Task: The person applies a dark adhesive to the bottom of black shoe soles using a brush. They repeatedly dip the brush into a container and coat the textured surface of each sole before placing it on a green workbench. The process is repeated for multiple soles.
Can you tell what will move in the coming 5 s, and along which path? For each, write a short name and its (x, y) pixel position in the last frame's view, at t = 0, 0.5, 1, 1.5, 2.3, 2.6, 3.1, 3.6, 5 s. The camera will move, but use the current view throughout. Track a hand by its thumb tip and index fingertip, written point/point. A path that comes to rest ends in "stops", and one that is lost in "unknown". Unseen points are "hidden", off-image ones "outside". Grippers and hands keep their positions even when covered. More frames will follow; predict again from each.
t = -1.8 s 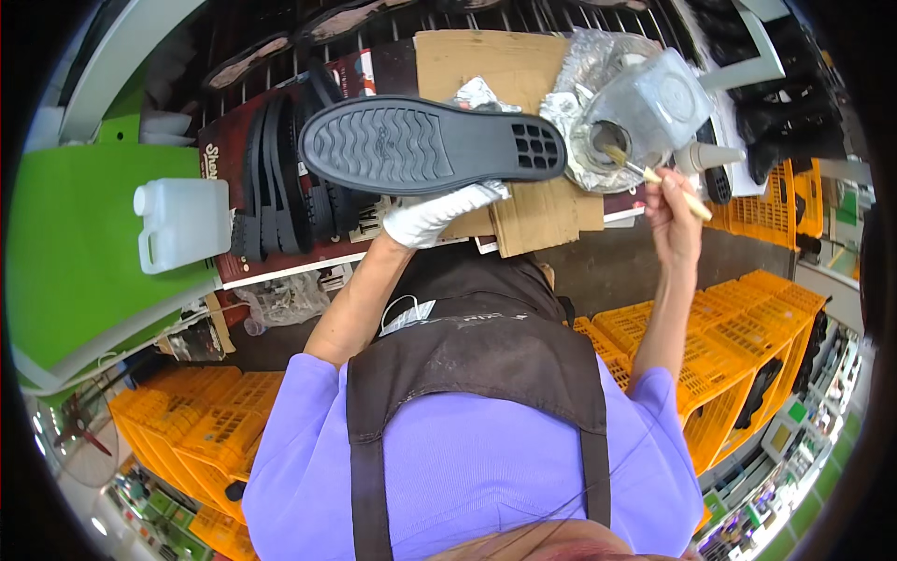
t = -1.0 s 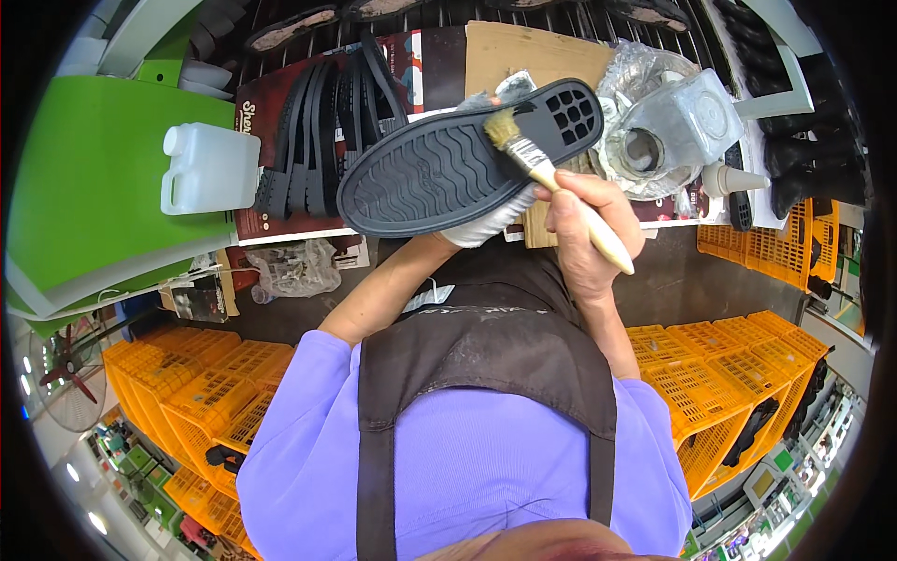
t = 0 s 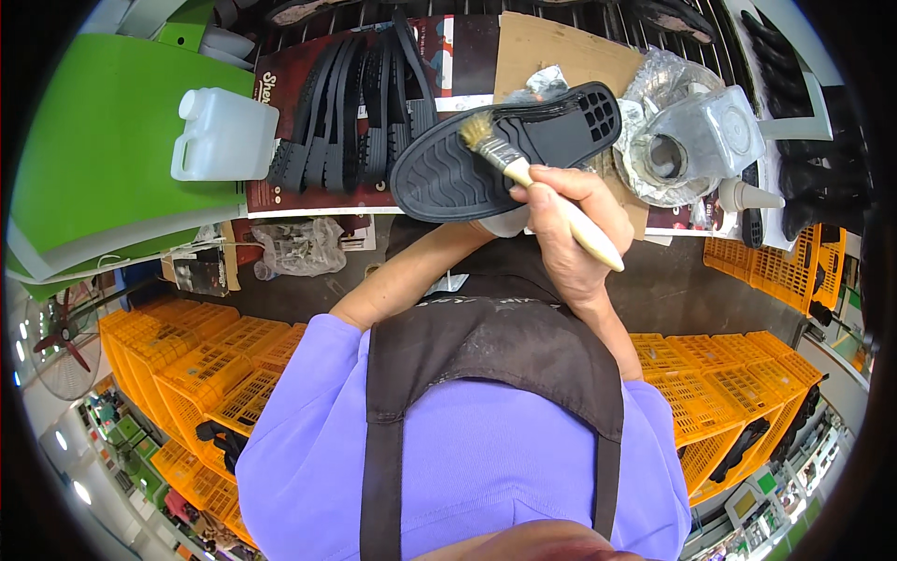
wooden-handled glue brush: (538, 188) (518, 174) (589, 101) (568, 138) (511, 207) (501, 205) (564, 188) (559, 163) (572, 100)
black rubber shoe sole: (505, 151) (521, 144) (532, 161) (503, 158) (468, 141) (471, 190) (468, 199) (474, 193) (465, 166)
left hand: (544, 155)/(546, 119) (557, 219)/(567, 198) (523, 256)/(546, 199) (456, 155)/(506, 155) (419, 102)/(472, 99) (465, 160)/(501, 156) (459, 148)/(492, 187) (440, 135)/(476, 154) (418, 148)/(476, 156)
right hand: (527, 190)/(535, 171) (510, 181)/(515, 161) (580, 99)/(579, 80) (558, 139)/(553, 122) (506, 222)/(502, 202) (519, 227)/(496, 205) (582, 203)/(563, 197) (577, 190)/(558, 177) (568, 107)/(555, 88)

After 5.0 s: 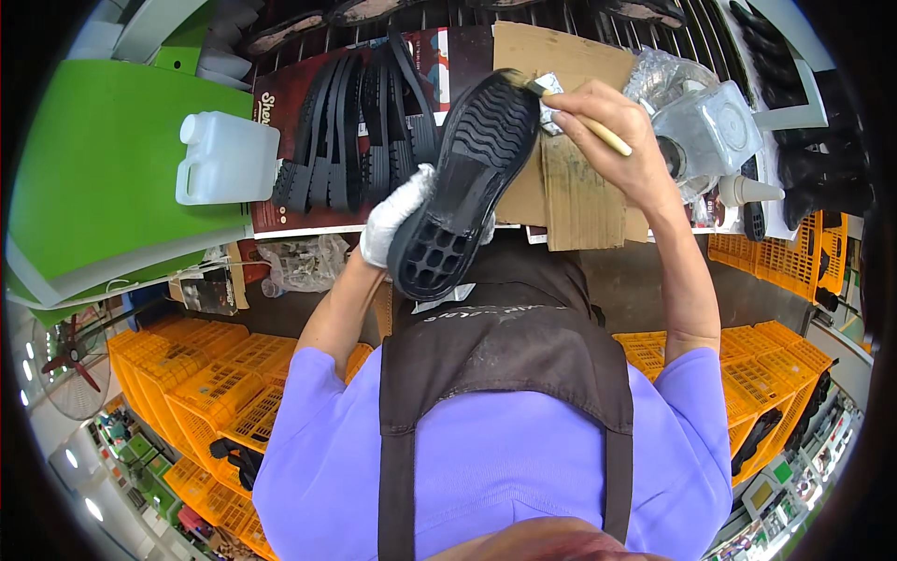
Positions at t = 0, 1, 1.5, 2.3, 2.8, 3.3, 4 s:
wooden-handled glue brush: (568, 111) (690, 148) (647, 166) (690, 179) (690, 201) (665, 243) (647, 197)
black rubber shoe sole: (467, 182) outside hidden hidden hidden hidden hidden
black rubber shoe sole: (419, 101) (419, 101) (419, 101) (387, 81) (483, 118) (519, 149) (557, 211)
left hand: (419, 168)/(476, 172) outside outside (417, 129)/(395, 71) (428, 116)/(504, 110) (470, 142)/(536, 153) (505, 193)/(556, 208)
right hand: (564, 118)/(550, 100) (701, 163)/(687, 140) (646, 162)/(632, 150) (686, 172)/(687, 171) (684, 187)/(681, 184) (669, 244)/(669, 233) (660, 205)/(647, 185)

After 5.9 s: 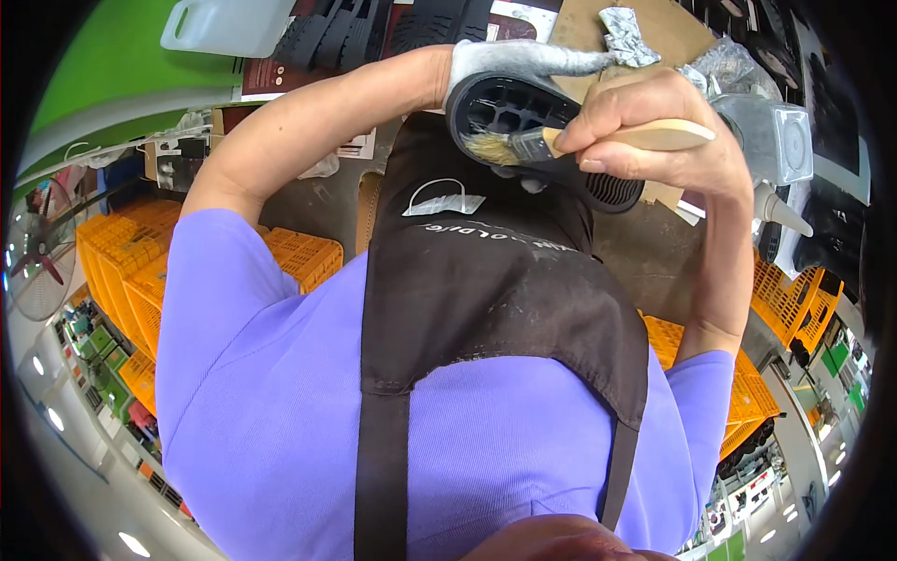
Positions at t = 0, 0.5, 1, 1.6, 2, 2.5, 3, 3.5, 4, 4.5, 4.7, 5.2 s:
wooden-handled glue brush: (589, 140) (734, 133) (706, 95) (575, 74) (519, 83) (604, 17) (709, 65) (609, 89) (609, 116) (562, 106) (638, 11) (529, 122)
black rubber shoe sole: (547, 140) (582, 53) (522, 19) (532, 24) (538, 34) (548, 72) (525, 58) (519, 68) (495, 49) (501, 52) (506, 49) (493, 50)
left hand: (567, 78)/(599, 81) (557, 12)/(582, 34) (616, 83)/outside (583, 63)/outside (585, 87)/(579, 50) (572, 160)/(595, 123) (491, 23)/(552, 50) (464, 18)/(541, 57) (454, 27)/(513, 38) (460, 26)/(508, 29) (475, 43)/(508, 17) (424, 3)/(505, 34)
right hand: (592, 167)/(574, 145) (744, 159)/(729, 130) (718, 104)/(709, 82) (567, 67)/(560, 51) (498, 74)/(497, 61) (571, 7)/(566, 18) (697, 78)/(685, 51) (609, 115)/(594, 84) (607, 103)/(592, 84) (562, 106)/(548, 106) outside/(612, 6) (558, 135)/(526, 112)

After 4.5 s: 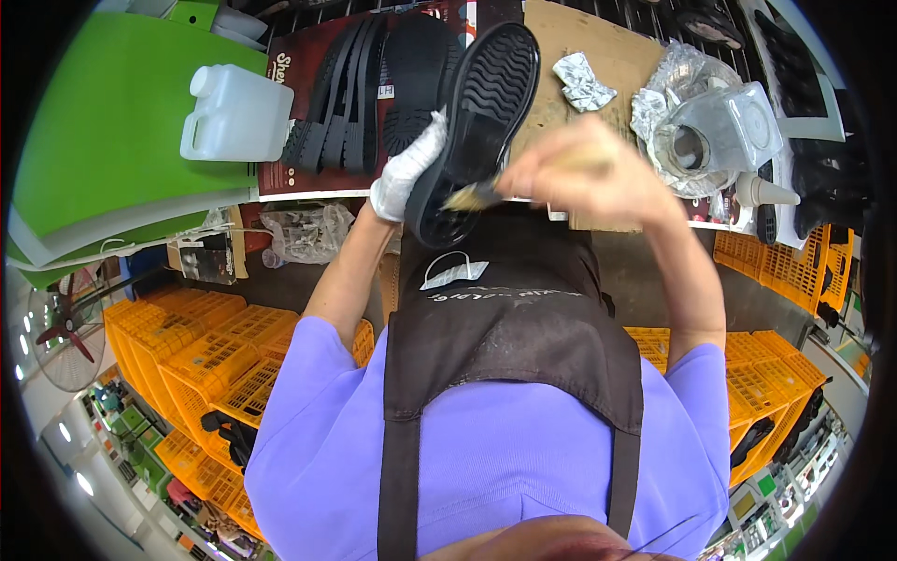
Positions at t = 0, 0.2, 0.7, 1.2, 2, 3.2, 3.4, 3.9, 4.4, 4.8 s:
wooden-handled glue brush: (526, 182) (572, 69) (504, 200) (503, 219) (621, 102) (698, 150) (692, 149) (735, 180) (711, 169) (715, 199)
black rubber shoe sole: (474, 136) (476, 135) (466, 138) (465, 115) (506, 126) hidden hidden hidden hidden hidden
black rubber shoe sole: (416, 81) (416, 81) (416, 81) (416, 81) (416, 81) (416, 81) (416, 81) (414, 75) (370, 24) (509, 73)
left hand: (435, 123)/(476, 111) (448, 140)/(473, 103) (402, 107)/(473, 120) (421, 100)/(480, 104) (486, 135)/(504, 104) (499, 155)/(498, 129) (458, 132)/(416, 97) (431, 100)/(401, 77) (339, 105)/(373, 32) (439, 79)/(518, 73)
right hand: (524, 183)/(516, 184) (554, 63)/(551, 71) (530, 204)/(499, 194) (512, 230)/(494, 211) (610, 93)/(599, 99) (720, 153)/(701, 143) (713, 147)/(695, 136) (735, 168)/(728, 166) (700, 151)/(698, 160) (712, 181)/(705, 182)

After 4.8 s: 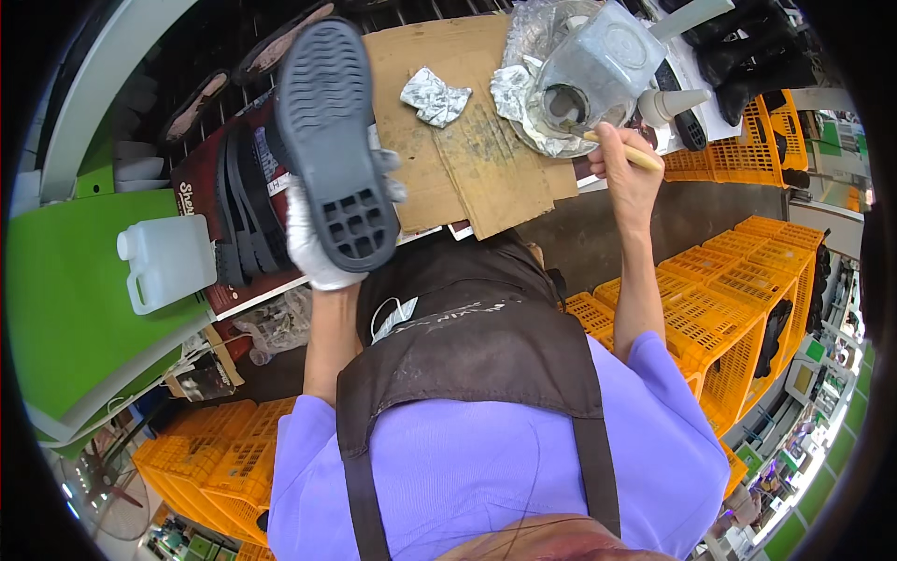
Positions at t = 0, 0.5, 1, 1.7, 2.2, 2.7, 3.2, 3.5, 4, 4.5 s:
wooden-handled glue brush: (611, 143) (614, 174) (568, 163) (483, 177) (494, 172) (433, 201) (418, 215) (435, 172) (466, 91) (439, 156)
black rubber shoe sole: (336, 146) (414, 132) (385, 162) (382, 182) (389, 179) (398, 178) (414, 174) (426, 189) (410, 199) (387, 195)
left hand: (285, 181)/(351, 135) (360, 147)/(438, 130) (471, 172)/(415, 100) (464, 188)/(408, 122) (471, 180)/(419, 115) (396, 171)/(417, 145) (438, 202)/(445, 217) (478, 245)/(473, 217) (395, 218)/(435, 188) (341, 186)/(401, 171)
right hand: (599, 128)/(595, 131) (622, 169)/(613, 163) (599, 174)/(573, 145) (483, 178)/(473, 156) (492, 168)/(482, 149) (432, 198)/(415, 182) (413, 219)/(397, 199) (427, 178)/(412, 158) (454, 87)/(441, 79) (425, 156)/(411, 146)

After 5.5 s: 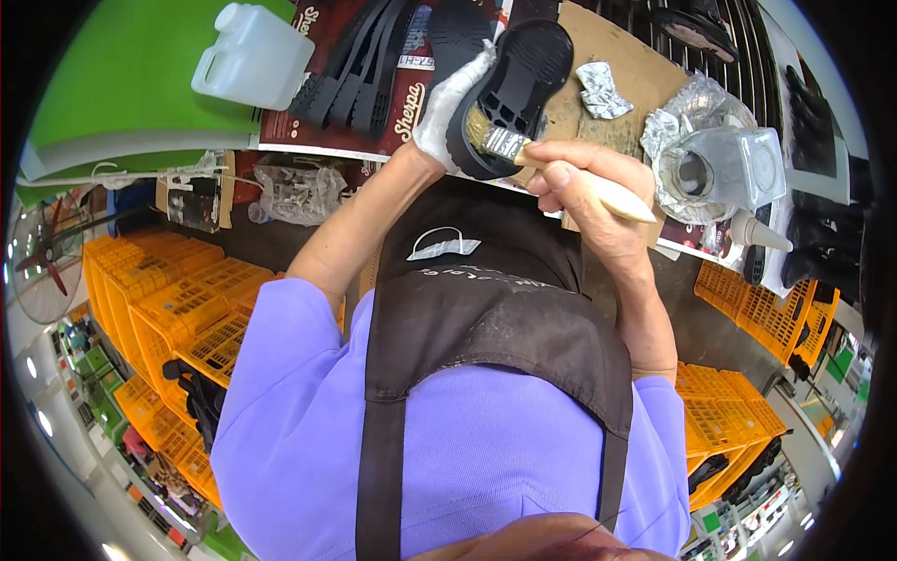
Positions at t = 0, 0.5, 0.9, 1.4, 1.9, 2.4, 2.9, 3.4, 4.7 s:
wooden-handled glue brush: (558, 170) (547, 166) (559, 170) (583, 179) (643, 144) (624, 146) (573, 150) (623, 123) (607, 127)
black rubber shoe sole: (513, 98) (512, 149) (516, 170) (514, 123) (508, 153) (506, 137) (503, 139) (504, 133) (512, 128)
left hand: (483, 50)/(538, 66) (520, 146)/(546, 139) (501, 130)/(532, 150) (486, 69)/(534, 98) (484, 91)/(532, 121) (484, 108)/(521, 116) (468, 103)/(512, 116) (467, 105)/(513, 118) (476, 104)/(521, 115)
right hand: (545, 167)/(534, 148) (556, 195)/(531, 168) (576, 200)/(549, 182) (592, 216)/(576, 191) (631, 157)/(621, 136) (620, 130)/(604, 127) (566, 165)/(562, 146) (603, 114)/(595, 106) (598, 145)/(595, 126)

